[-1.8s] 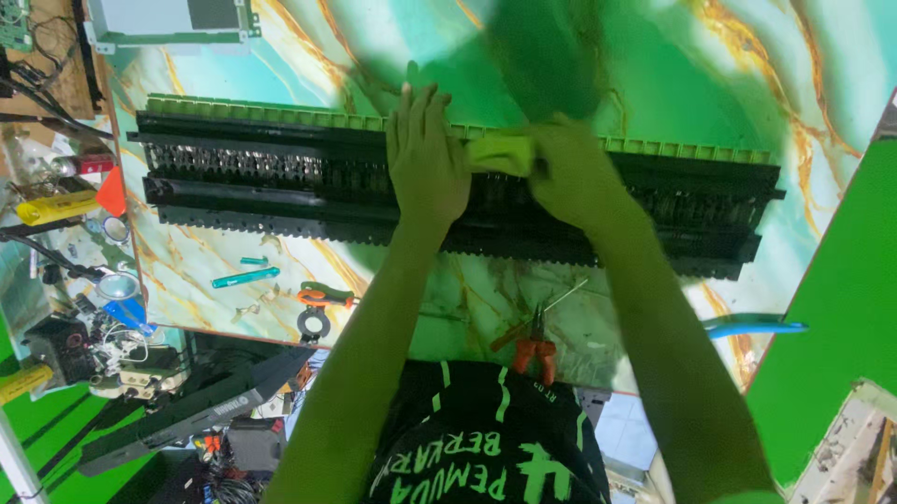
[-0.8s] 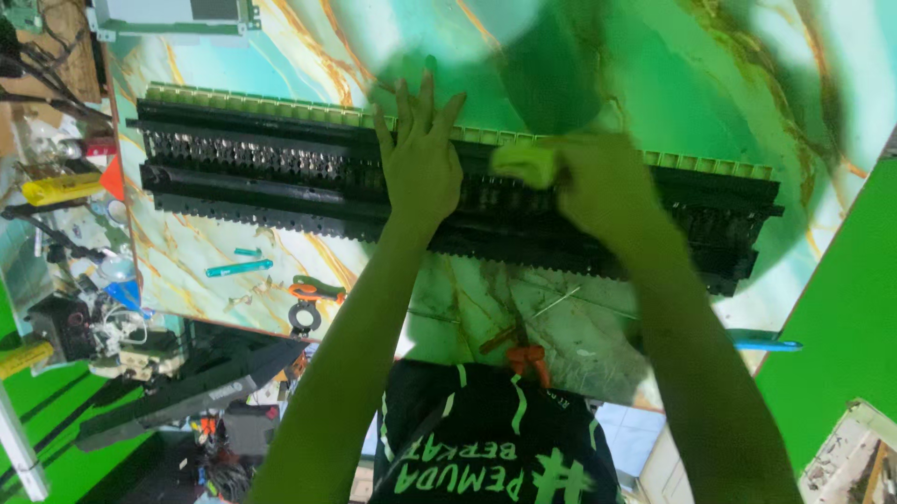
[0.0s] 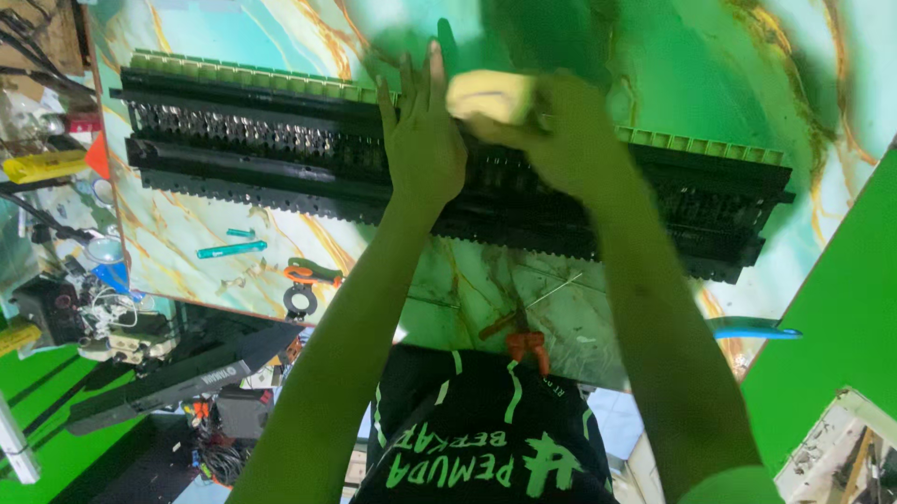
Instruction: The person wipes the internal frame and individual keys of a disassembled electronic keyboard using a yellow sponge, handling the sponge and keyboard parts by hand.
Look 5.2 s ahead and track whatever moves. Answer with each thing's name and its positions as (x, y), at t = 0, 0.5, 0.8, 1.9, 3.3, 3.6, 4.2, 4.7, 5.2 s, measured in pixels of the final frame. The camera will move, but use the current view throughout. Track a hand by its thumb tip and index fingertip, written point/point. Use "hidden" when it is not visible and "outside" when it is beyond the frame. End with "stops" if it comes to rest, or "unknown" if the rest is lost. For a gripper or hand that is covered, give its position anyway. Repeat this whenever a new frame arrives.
yellow sponge: (492, 97) (610, 129) (569, 156) (701, 158) (676, 165) (805, 157) (768, 144) (716, 156) (805, 146)
left hand: (449, 120)/(435, 52) (440, 120)/(432, 49) (442, 119)/(437, 46) (444, 123)/(443, 60) (619, 136)/(627, 72) (618, 132)/(626, 72) stops
right hand: (508, 133)/(518, 117) (615, 154)/(624, 129) (603, 180)/(596, 144) (716, 177)/(702, 144) (727, 173)/(717, 140) (839, 178)/(830, 146) (808, 164)/(806, 145) (756, 174)/(766, 154) (819, 163)/(823, 140)

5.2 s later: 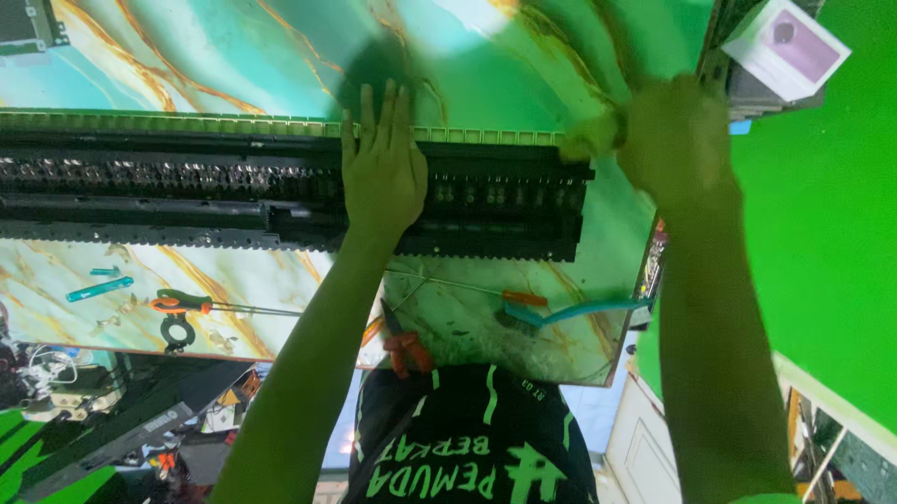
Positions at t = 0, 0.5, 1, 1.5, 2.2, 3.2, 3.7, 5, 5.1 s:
yellow sponge: (594, 137) (465, 123) (500, 121) (463, 125) (418, 127) (587, 269) (558, 302) (428, 259) (426, 258)
keyboard key assembly with black frame: (264, 186) (264, 186) (264, 186) (264, 186) (264, 186) (264, 186) (264, 186) (264, 186) (274, 205)
left hand: (409, 141)/(397, 85) (372, 126)/(361, 73) (355, 125)/(356, 71) (361, 122)/(345, 73) (359, 117)/(339, 68) (403, 240)/(405, 230) (371, 360)/(371, 361) (190, 228)/(198, 224) (195, 225)/(201, 223)
right hand: (608, 152)/(609, 131) (504, 137)/(491, 109) (536, 141)/(545, 126) (481, 157)/(502, 141) (456, 155)/(462, 128) (583, 282)/(630, 252) (554, 320)/(580, 294) (411, 257)/(409, 251) (411, 253)/(411, 247)

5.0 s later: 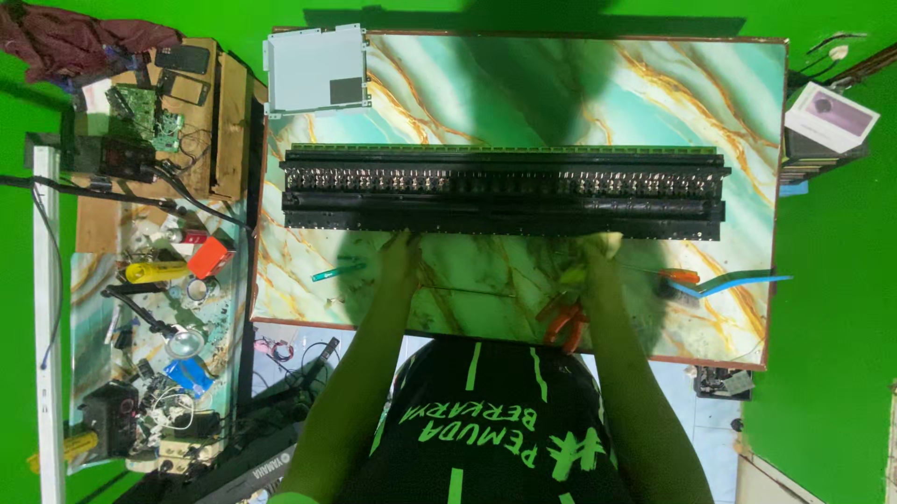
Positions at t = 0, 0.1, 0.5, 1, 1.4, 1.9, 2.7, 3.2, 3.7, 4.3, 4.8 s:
yellow sponge: (598, 248) (595, 248) (599, 241) (617, 227) (624, 245) (547, 249) (549, 225) (566, 172) (555, 158) stops
keyboard key assembly with black frame: (502, 192) (500, 197) (508, 191) (513, 193) (510, 221) (500, 219) (499, 198) (509, 197) (505, 204) (504, 214) (510, 211)
left hand: (407, 228)/(410, 227) (407, 228)/(409, 227) (412, 219)/(410, 216) (415, 215)/(419, 211) (401, 228)/(410, 231) (403, 229)/(410, 234) (432, 214)/(444, 181) (449, 179)/(455, 154) (445, 168)/(453, 148) (457, 174)/(452, 155) (456, 173)/(449, 148)
right hand: (585, 246)/(579, 245) (585, 243)/(579, 243) (586, 231)/(581, 229) (607, 224)/(601, 227) (603, 243)/(601, 239) (576, 249)/(568, 227) (568, 235)/(556, 203) (577, 179)/(567, 160) (564, 168)/(553, 137) (571, 173)/(555, 147) (561, 179)/(556, 137)

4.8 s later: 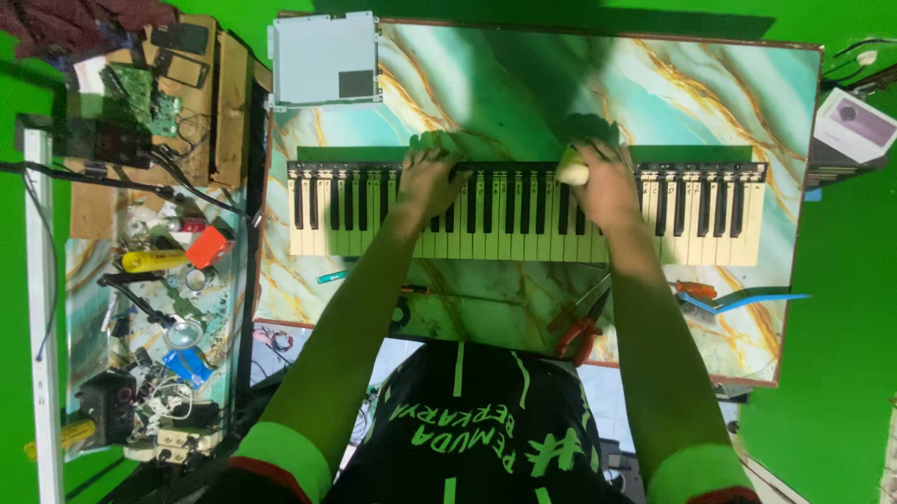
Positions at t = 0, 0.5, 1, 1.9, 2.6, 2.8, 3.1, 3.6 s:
yellow sponge: (572, 168) (577, 266) (536, 321) (402, 333) (288, 281) (290, 264) (240, 253) (171, 260)
keyboard key assembly with black frame: (521, 211) (506, 194) stops
left hand: (470, 172)/(464, 145) (429, 259)/(434, 273) (363, 343)/(365, 347) (201, 367)/(211, 365) (134, 294)/(142, 299) (117, 281)/(127, 280) (107, 249)/(120, 249) (104, 217)/(118, 215)
right hand: (579, 185)/(577, 141) (552, 260)/(561, 252) (530, 334)/(532, 315) (401, 341)/(410, 316) (278, 294)/(287, 278) (288, 260)/(303, 236) (241, 268)/(249, 240) (156, 270)/(191, 247)

